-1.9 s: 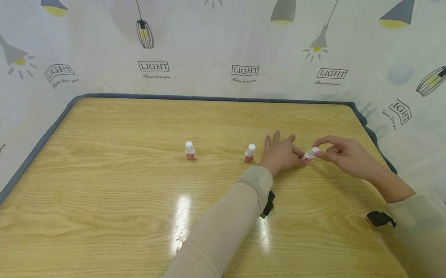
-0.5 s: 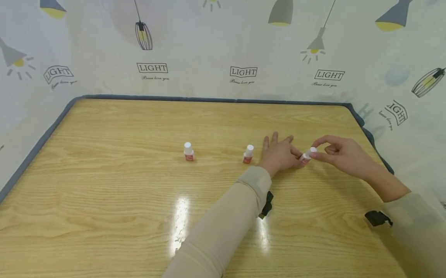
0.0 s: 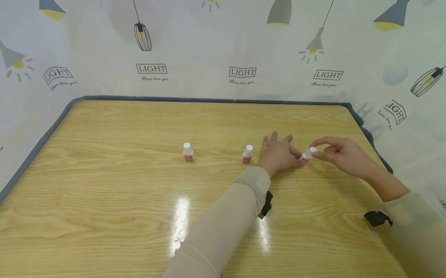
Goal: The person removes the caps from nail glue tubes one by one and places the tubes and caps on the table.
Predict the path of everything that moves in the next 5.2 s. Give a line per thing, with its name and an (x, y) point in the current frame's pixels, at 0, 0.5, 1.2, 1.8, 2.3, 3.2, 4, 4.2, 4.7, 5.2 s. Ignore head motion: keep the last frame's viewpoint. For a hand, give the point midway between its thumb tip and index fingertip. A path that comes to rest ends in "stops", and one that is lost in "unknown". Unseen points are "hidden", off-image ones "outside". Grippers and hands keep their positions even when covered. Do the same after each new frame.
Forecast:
white nail glue cap: (312, 151) (312, 151) (312, 151) (312, 150) (312, 150) (311, 150) (310, 149) (311, 150) (312, 147) (319, 143)
right hand: (307, 149) (307, 149) (307, 149) (307, 149) (306, 150) (306, 149) (306, 148) (306, 148) (307, 146) (313, 142)

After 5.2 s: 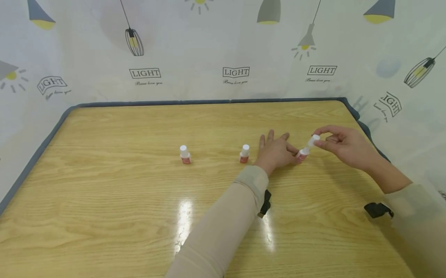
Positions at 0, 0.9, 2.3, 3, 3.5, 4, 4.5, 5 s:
white nail glue cap: (314, 140) (315, 139) (326, 128) (333, 133) (324, 141) (316, 157) (312, 156) (312, 157)
right hand: (309, 139) (310, 137) (320, 127) (325, 133) (317, 143) (309, 158) (306, 158) (305, 158)

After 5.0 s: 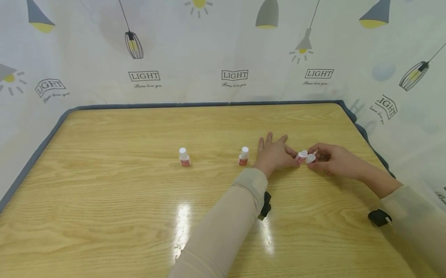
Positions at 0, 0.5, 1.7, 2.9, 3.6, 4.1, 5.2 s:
left hand: (297, 159) (296, 161) (252, 140) (244, 160) stops
right hand: (304, 159) (309, 152) (263, 133) (243, 151) stops

